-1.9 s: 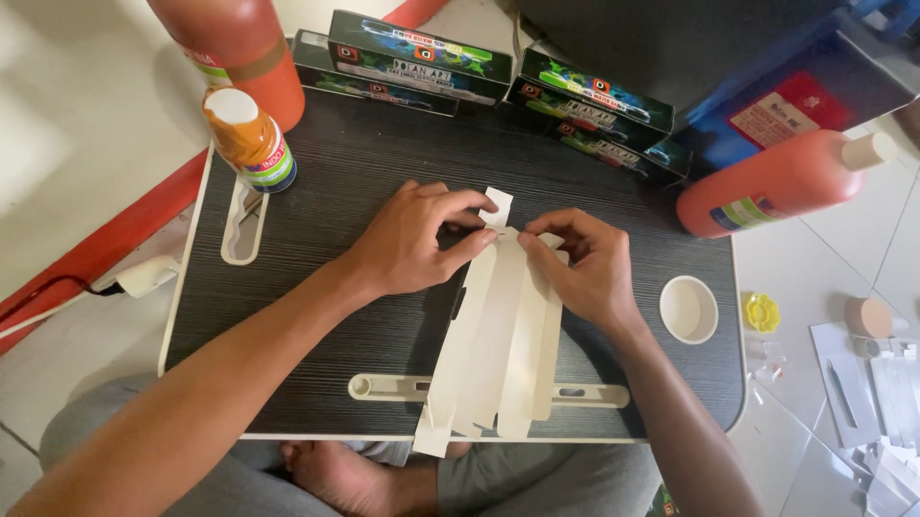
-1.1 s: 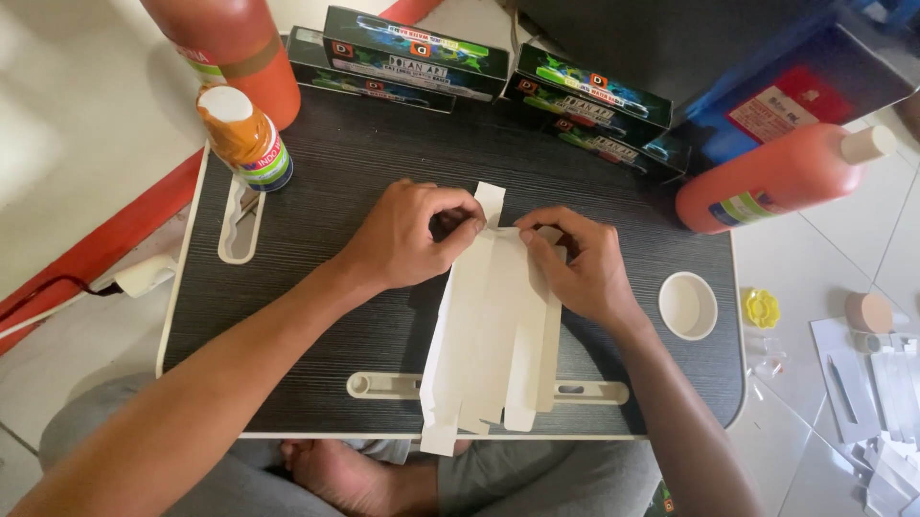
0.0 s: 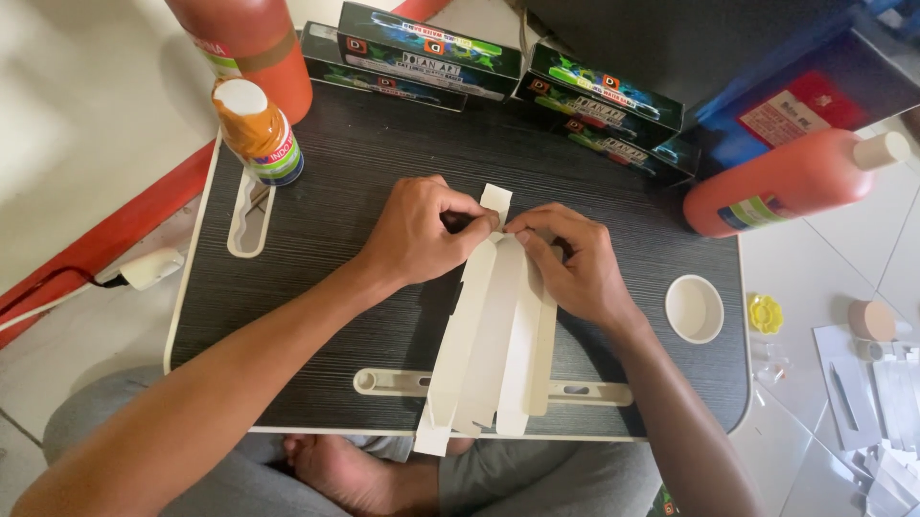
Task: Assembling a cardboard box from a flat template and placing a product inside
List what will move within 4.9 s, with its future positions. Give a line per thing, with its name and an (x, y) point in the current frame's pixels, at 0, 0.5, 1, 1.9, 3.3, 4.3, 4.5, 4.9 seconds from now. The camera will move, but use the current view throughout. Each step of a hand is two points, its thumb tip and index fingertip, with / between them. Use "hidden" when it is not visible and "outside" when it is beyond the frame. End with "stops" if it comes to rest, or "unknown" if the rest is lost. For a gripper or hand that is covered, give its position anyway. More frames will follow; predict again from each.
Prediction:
white and black cardboard box template: (493, 330) (497, 334) (502, 332) (486, 333) (502, 334) (531, 300) (527, 270) (521, 260)
left hand: (485, 217)/(488, 232) (488, 222)/(489, 237) (480, 217)/(482, 227) (490, 225)/(488, 230) (486, 238)/(499, 234) (465, 274)/(492, 209) (462, 259)/(446, 214) (435, 240)/(469, 186)
right hand: (523, 236)/(509, 231) (522, 234)/(511, 230) (536, 230)/(527, 222) (528, 230)/(522, 224) (519, 234)/(517, 215) (560, 230)/(545, 189) (592, 234)/(564, 182) (566, 245)/(555, 215)

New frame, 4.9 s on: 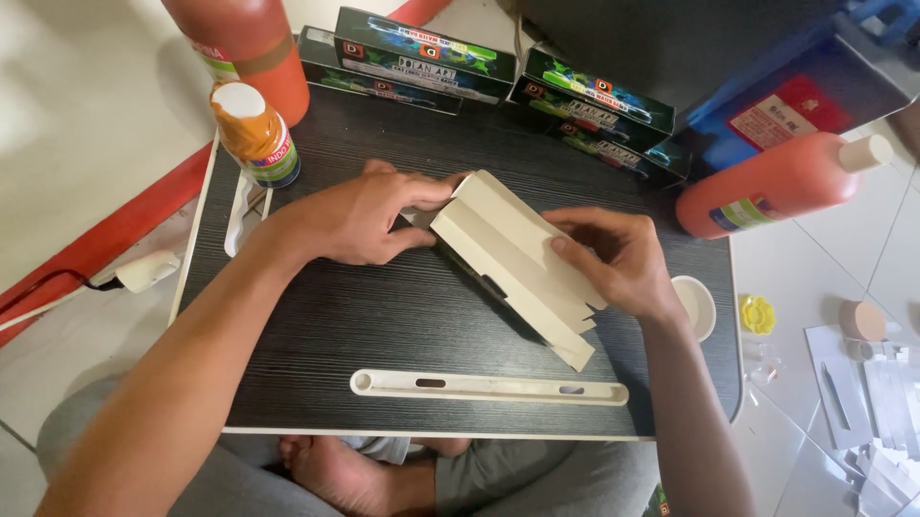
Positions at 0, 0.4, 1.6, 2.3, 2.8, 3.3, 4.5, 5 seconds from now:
white and black cardboard box template: (515, 264) (516, 251) (482, 251) (471, 275) (467, 282) (470, 289) (488, 295) (482, 299)
left hand: (431, 245)/(463, 192) (431, 232)/(453, 192) (411, 325)/(408, 267) (423, 221)/(451, 211) (482, 220)/(477, 191) (479, 225)/(486, 185) (486, 243)/(476, 189) (492, 253)/(484, 198)
right hand: (558, 248)/(548, 220) (570, 258)/(563, 215) (553, 220)/(568, 197) (534, 214)/(519, 195) (526, 207)/(502, 190) (515, 205)/(517, 183) (531, 214)/(525, 214) (519, 209)/(516, 211)

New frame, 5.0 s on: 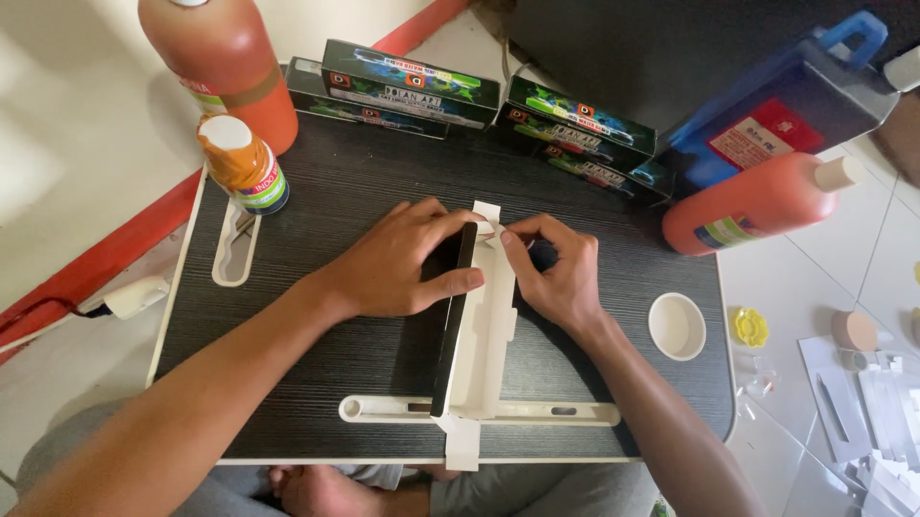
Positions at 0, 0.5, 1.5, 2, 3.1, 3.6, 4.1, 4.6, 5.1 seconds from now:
white and black cardboard box template: (474, 325) (477, 326) (477, 325) (460, 320) (457, 324) stops
left hand: (481, 282)/(474, 224) (487, 287)/(483, 210) (481, 284)/(484, 235) (449, 258)/(479, 231) (469, 239)/(477, 222) (484, 263)/(479, 243) (485, 274)/(473, 245) (491, 272)/(476, 240) (476, 265)/(489, 218)
right hand: (509, 233)/(506, 236) (503, 235)/(497, 238) (489, 245)/(498, 238) (493, 246)/(493, 239) (493, 248)/(493, 230) (508, 230)/(499, 219) (490, 237)/(483, 204) (492, 249)/(498, 205) (492, 248)/(493, 230)

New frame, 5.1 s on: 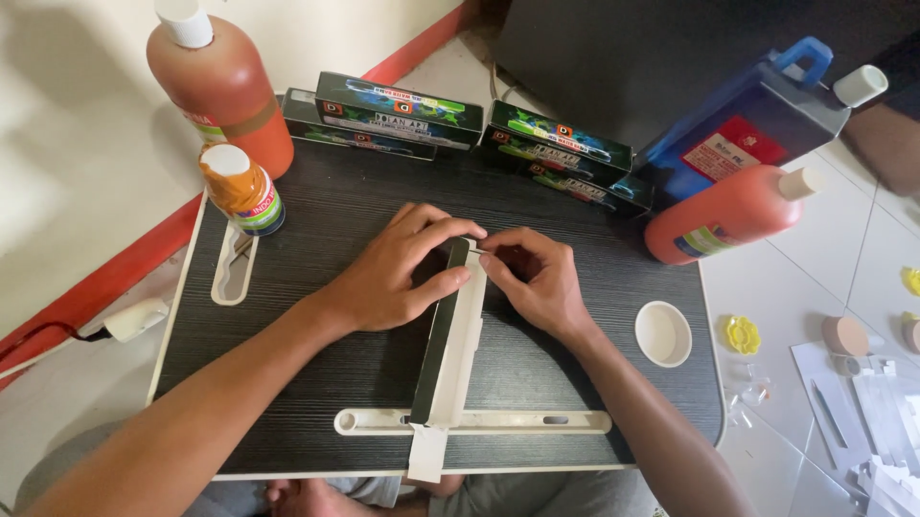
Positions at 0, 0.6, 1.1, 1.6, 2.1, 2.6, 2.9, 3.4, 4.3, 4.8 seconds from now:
white and black cardboard box template: (448, 337) (443, 341) (438, 339) (447, 337) (453, 338) (441, 337) (424, 333) (447, 336) (456, 336) (442, 342)
left hand: (466, 278)/(478, 234) (449, 264)/(474, 262) (458, 270)/(469, 244) (443, 255)/(465, 212) (468, 273)/(469, 243) (472, 272)/(469, 242) (471, 270)/(471, 243) (469, 283)/(471, 234) (468, 279)/(464, 248) (434, 260)/(455, 237)
right hand: (483, 263)/(483, 246) (484, 261)/(483, 252) (483, 260)/(478, 254) (480, 259)/(478, 248) (476, 262)/(477, 254) (485, 266)/(485, 268) (480, 268)/(485, 264) (481, 262)/(472, 254) (478, 257)/(474, 245) (471, 261)/(473, 246)

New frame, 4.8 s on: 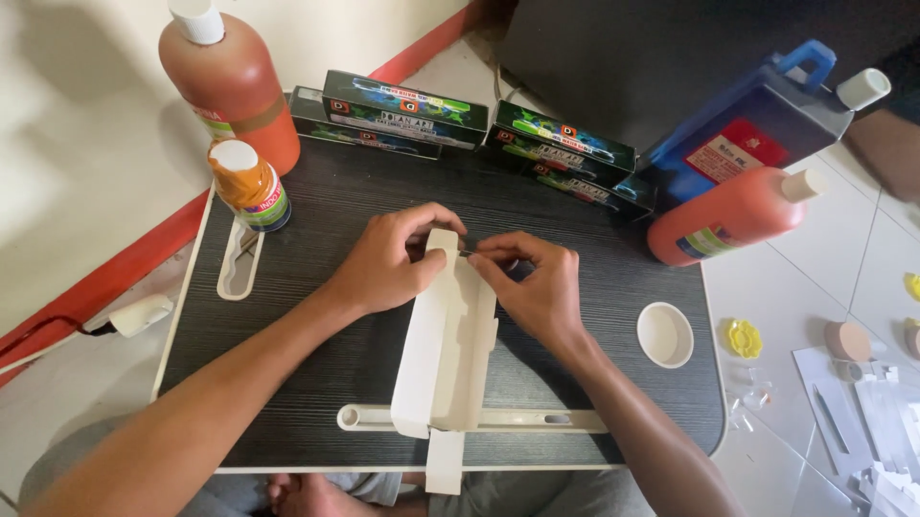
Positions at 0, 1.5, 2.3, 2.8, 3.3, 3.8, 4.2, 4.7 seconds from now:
white and black cardboard box template: (446, 339) (445, 346) (445, 346) (450, 341) (480, 310) (485, 289) (482, 288) (470, 320)
left hand: (439, 257)/(460, 236) (464, 253)/(466, 251) (460, 253)/(467, 253) (455, 247)/(458, 250) (433, 240)/(438, 215) (414, 251)/(424, 248) (404, 260)/(410, 255) (455, 303)/(428, 299)
right hand: (475, 260)/(477, 245) (475, 256)/(478, 247) (478, 258)/(478, 250) (469, 251)/(477, 233) (482, 288)/(481, 254) (520, 262)/(521, 237) (541, 275)/(542, 240) (518, 260)/(518, 238)

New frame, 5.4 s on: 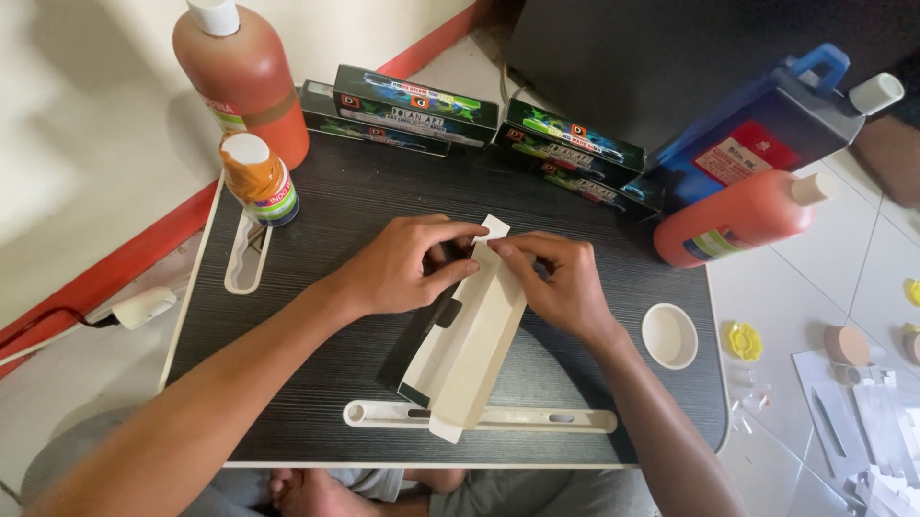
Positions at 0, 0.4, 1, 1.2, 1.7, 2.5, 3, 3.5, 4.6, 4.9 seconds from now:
white and black cardboard box template: (464, 336) (482, 330) (468, 340) (468, 340) (471, 342) (476, 344) (468, 351) (465, 338) (477, 303) (483, 306)
left hand: (471, 274)/(471, 254) (474, 270)/(470, 244) (470, 258)/(467, 252) (471, 258)/(470, 253) (473, 253)/(468, 251) (475, 259)/(475, 254) (467, 261)/(472, 252) (470, 261)/(473, 242) (477, 221)/(484, 207) (472, 228)/(481, 216)
right hand: (509, 257)/(501, 231) (503, 251)/(513, 217) (485, 259)/(483, 235) (488, 257)/(481, 234) (489, 263)/(484, 240) (494, 263)/(488, 248) (488, 271)/(486, 252) (485, 260)/(486, 240) (492, 227)/(492, 212) (491, 237)/(492, 219)

